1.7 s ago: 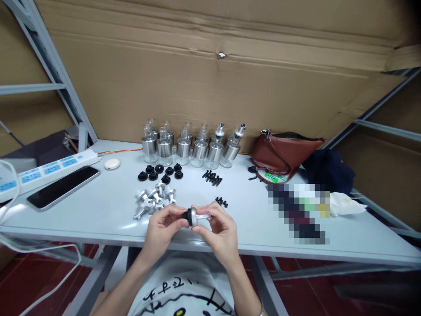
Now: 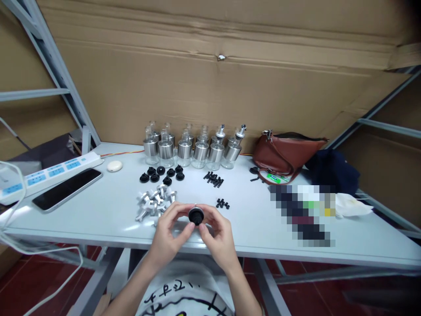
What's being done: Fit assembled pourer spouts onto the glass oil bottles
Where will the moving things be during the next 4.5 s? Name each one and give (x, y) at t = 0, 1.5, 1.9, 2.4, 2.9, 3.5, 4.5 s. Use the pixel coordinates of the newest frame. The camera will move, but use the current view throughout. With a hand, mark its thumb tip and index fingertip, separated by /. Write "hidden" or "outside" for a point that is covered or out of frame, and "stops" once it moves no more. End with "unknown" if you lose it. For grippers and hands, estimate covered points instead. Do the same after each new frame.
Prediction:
black pourer lever: hidden hidden hidden (204, 183) (199, 198) stops
right hand: (199, 224)/(195, 209) (216, 185)/(212, 186) (218, 178)/(217, 180) (209, 185)/(207, 185) (207, 203)/(202, 202) (205, 208)/(199, 207) (196, 216)/(199, 202)

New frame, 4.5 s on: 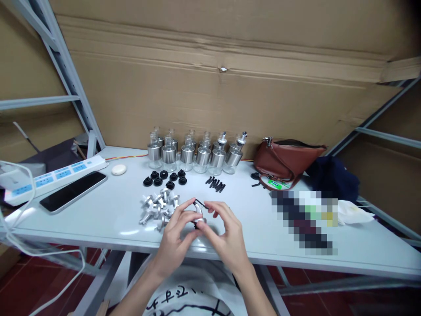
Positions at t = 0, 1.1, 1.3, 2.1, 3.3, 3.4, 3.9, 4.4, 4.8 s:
black pourer lever: (201, 204) (207, 208) (209, 206) (204, 210) (202, 209) (202, 208) stops
left hand: (198, 227)/(203, 219) (195, 231)/(203, 224) (195, 233)/(204, 229) (199, 230)/(203, 228) (198, 230)/(201, 227) (197, 229)/(201, 226) (196, 228)/(200, 225) (195, 226)/(200, 224) (193, 224)/(192, 228)
right hand: (200, 219)/(202, 206) (210, 218)/(209, 207) (212, 216)/(208, 205) (210, 217)/(202, 208) (207, 220)/(200, 209) (206, 221)/(199, 208) (200, 224)/(199, 210) (201, 222)/(199, 212) (197, 222)/(201, 221)

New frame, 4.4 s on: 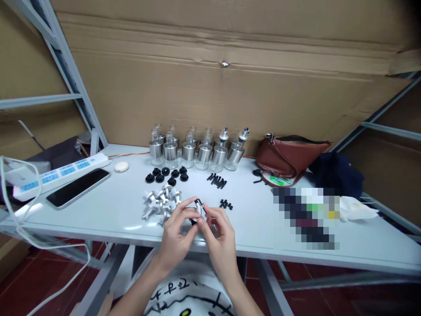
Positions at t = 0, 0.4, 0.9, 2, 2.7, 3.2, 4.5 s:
black ribbed stopper: (195, 221) (195, 221) hidden (222, 124) (212, 165) (211, 171) hidden
silver pourer spout: (200, 212) (199, 211) (193, 205) (226, 115) (217, 158) (214, 162) (206, 169)
black pourer lever: (200, 203) (201, 202) (193, 194) (233, 108) (223, 153) (218, 155) (210, 160)
glass oil bottle with steel sleeve: (205, 154) (205, 154) (205, 154) (208, 150) (205, 213) (202, 212) (200, 213)
left hand: (196, 221)/(201, 219) (194, 219)/(193, 223) (194, 219)/(194, 216) (194, 221)/(189, 207) (197, 236)/(210, 215) (188, 234)/(210, 214) (188, 232)/(203, 210)
right hand: (202, 218)/(200, 208) (199, 217)/(202, 216) (194, 209)/(197, 199) (212, 133)/(216, 111) (206, 175)/(210, 155) (197, 186)/(210, 163) (197, 187)/(204, 173)

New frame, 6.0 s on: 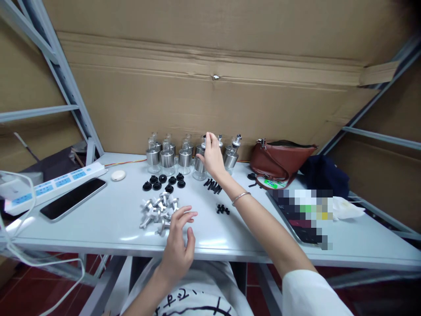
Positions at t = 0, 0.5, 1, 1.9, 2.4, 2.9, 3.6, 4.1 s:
silver pourer spout: hidden hidden (174, 202) (197, 221) (204, 223) (195, 219) stops
small black plug: hidden hidden hidden hidden hidden hidden (224, 205) (204, 213)
left hand: (188, 227)/(195, 213) (187, 241)/(193, 260) (188, 243)/(190, 265) (188, 226)/(188, 221) (204, 241)/(205, 219) (196, 229)/(201, 221) (194, 232)/(200, 225) (193, 232)/(200, 228)
right hand: (199, 152)/(205, 131) (184, 181)/(181, 180) (174, 203)/(176, 202) (199, 216)/(196, 212) (206, 214)/(203, 217) (234, 202)/(231, 206) (226, 205)/(218, 207) (206, 212)/(203, 215)

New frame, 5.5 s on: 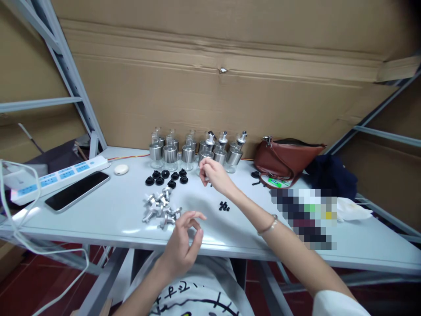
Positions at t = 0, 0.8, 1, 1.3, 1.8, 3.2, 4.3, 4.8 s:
silver pourer spout: hidden hidden hidden hidden (207, 213) (205, 215) (203, 216) (201, 220)
black ribbed stopper: (184, 179) (206, 211) (205, 215) (201, 217) (199, 218) (201, 217) (203, 223) (201, 226)
left hand: (198, 231)/(195, 213) (192, 221)/(195, 207) (199, 223)/(200, 207) (199, 223)/(200, 214) (197, 223)/(196, 221) (196, 227)/(201, 220) (197, 228)/(202, 218) (195, 233)/(185, 225)
right hand: (203, 165)/(197, 170) (207, 202)/(208, 206) (203, 206)/(203, 210) (201, 206)/(206, 211) (215, 205)/(220, 209) (197, 223)/(197, 208) (200, 230)/(197, 215) (200, 235)/(195, 223)

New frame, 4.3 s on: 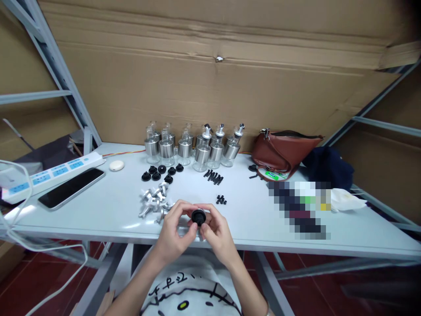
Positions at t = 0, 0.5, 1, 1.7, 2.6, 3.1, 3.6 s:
silver pourer spout: (199, 211) (198, 214) (196, 208) (193, 201) (191, 206) (191, 206) (192, 211)
small black plug: hidden hidden hidden (187, 192) (188, 196) (188, 195) (191, 200)
black ribbed stopper: (199, 218) (197, 221) (195, 214) (194, 211) (189, 215) (189, 215) (189, 220)
black pourer lever: hidden hidden hidden hidden (226, 184) (246, 200) (212, 197)
left hand: (193, 222)/(198, 212) (191, 227)/(181, 219) (190, 220)/(185, 211) (193, 214)/(193, 203) (189, 218)/(193, 208) (189, 218)/(193, 208) (191, 224)/(185, 196)
right hand: (197, 224)/(194, 210) (196, 229)/(192, 218) (195, 219)/(191, 205) (212, 204)/(209, 194) (223, 192)/(222, 187) (246, 205)/(245, 205) (218, 199)/(217, 202)

